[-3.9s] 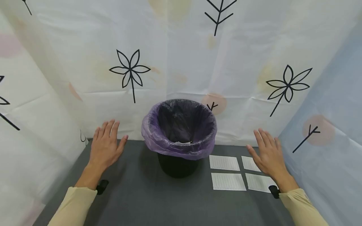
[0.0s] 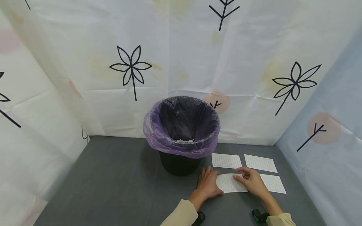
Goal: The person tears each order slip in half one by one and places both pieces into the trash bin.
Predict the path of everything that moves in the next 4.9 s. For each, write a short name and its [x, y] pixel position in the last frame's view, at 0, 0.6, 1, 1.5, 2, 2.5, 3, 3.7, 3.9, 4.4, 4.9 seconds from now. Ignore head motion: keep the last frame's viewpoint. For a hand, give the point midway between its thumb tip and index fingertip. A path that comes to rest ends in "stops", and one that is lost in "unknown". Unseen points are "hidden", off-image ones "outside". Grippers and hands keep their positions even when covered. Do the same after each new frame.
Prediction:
white lined order slip: [231, 183] [231, 184] [230, 184] [225, 183] [219, 183] [208, 179] [202, 172] [201, 169] [201, 170] [202, 170] [199, 174]
left hand: [222, 185] [224, 180] [224, 178] [220, 175] [213, 176] [203, 170] [196, 166] [196, 161] stops
right hand: [234, 175] [236, 177] [236, 176] [231, 175] [225, 177] [216, 173] [209, 168] [206, 162] [205, 162] [203, 162] [205, 164]

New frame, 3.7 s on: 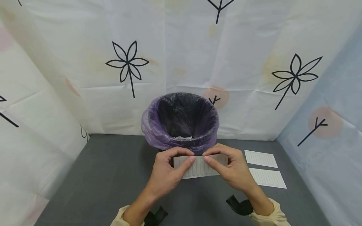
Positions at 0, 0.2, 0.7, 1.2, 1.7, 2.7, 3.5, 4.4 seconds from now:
white lined order slip: [199, 166] [199, 167] [200, 168] [198, 171] [194, 169] [174, 150] [160, 108] [172, 121]
left hand: [194, 158] [196, 157] [198, 159] [196, 159] [193, 155] [173, 132] [156, 93] [161, 97]
right hand: [204, 159] [203, 159] [201, 159] [204, 161] [209, 156] [228, 139] [220, 94] [202, 96]

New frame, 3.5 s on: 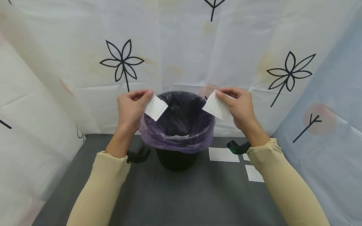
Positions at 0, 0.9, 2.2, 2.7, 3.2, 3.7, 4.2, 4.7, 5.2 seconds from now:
white lined order slip: [156, 107] [168, 120] hidden hidden hidden hidden hidden hidden hidden
white lined order slip: [255, 174] [255, 174] [255, 174] [255, 174] [255, 174] [255, 174] [254, 166] [259, 167] [251, 162]
left hand: [151, 92] [157, 96] [190, 167] [201, 182] [204, 182] [219, 181] [222, 179] [222, 179] [222, 174]
right hand: [215, 93] [198, 95] [237, 141] [238, 160] [262, 166] [274, 169] [270, 172] [270, 174] [258, 173]

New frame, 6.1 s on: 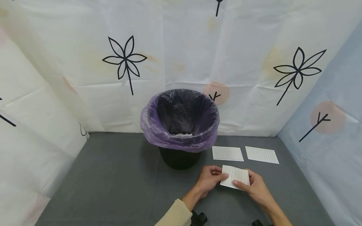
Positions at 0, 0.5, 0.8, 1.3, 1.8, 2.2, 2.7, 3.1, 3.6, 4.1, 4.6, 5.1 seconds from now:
white lined order slip: [235, 178] [229, 177] [224, 176] [214, 177] [204, 181] [202, 182] [195, 179] [192, 177] [191, 176] [190, 175] [192, 176] [194, 172]
left hand: [227, 176] [217, 176] [208, 176] [199, 178] [197, 176] [196, 177] [190, 173] [188, 172] [188, 168] [188, 166] [188, 168] [184, 165]
right hand: [234, 178] [235, 176] [232, 177] [224, 181] [214, 183] [205, 179] [195, 173] [192, 171] [192, 170] [195, 167] [197, 167] [208, 162]

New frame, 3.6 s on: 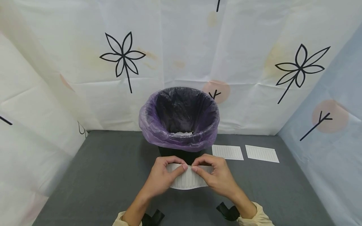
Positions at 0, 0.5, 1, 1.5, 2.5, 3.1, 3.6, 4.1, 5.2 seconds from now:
white lined order slip: [189, 178] [188, 177] [190, 177] [192, 173] [178, 167] [170, 120] [172, 113] [180, 131] [180, 131]
left hand: [187, 168] [187, 165] [188, 168] [183, 164] [173, 156] [164, 108] [168, 101] [167, 104] [184, 158]
right hand: [191, 169] [194, 167] [196, 167] [208, 161] [219, 150] [215, 113] [204, 99] [203, 102] [228, 146]

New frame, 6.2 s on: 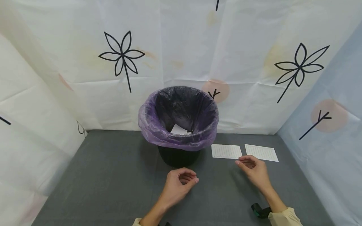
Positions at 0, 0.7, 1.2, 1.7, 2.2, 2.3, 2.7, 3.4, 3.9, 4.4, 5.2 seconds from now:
white lined order slip: [226, 151] [226, 151] [226, 151] [227, 152] [229, 153] [229, 154] [230, 157] [231, 161] [228, 173] [217, 179] [205, 186]
left hand: [197, 179] [211, 176] [217, 161] [218, 153] [218, 154] [219, 155] [219, 158] [221, 159] [218, 168] [208, 173] [203, 177]
right hand: [237, 161] [231, 150] [230, 151] [230, 152] [231, 155] [231, 156] [231, 159] [232, 162] [230, 168] [218, 172] [205, 176]

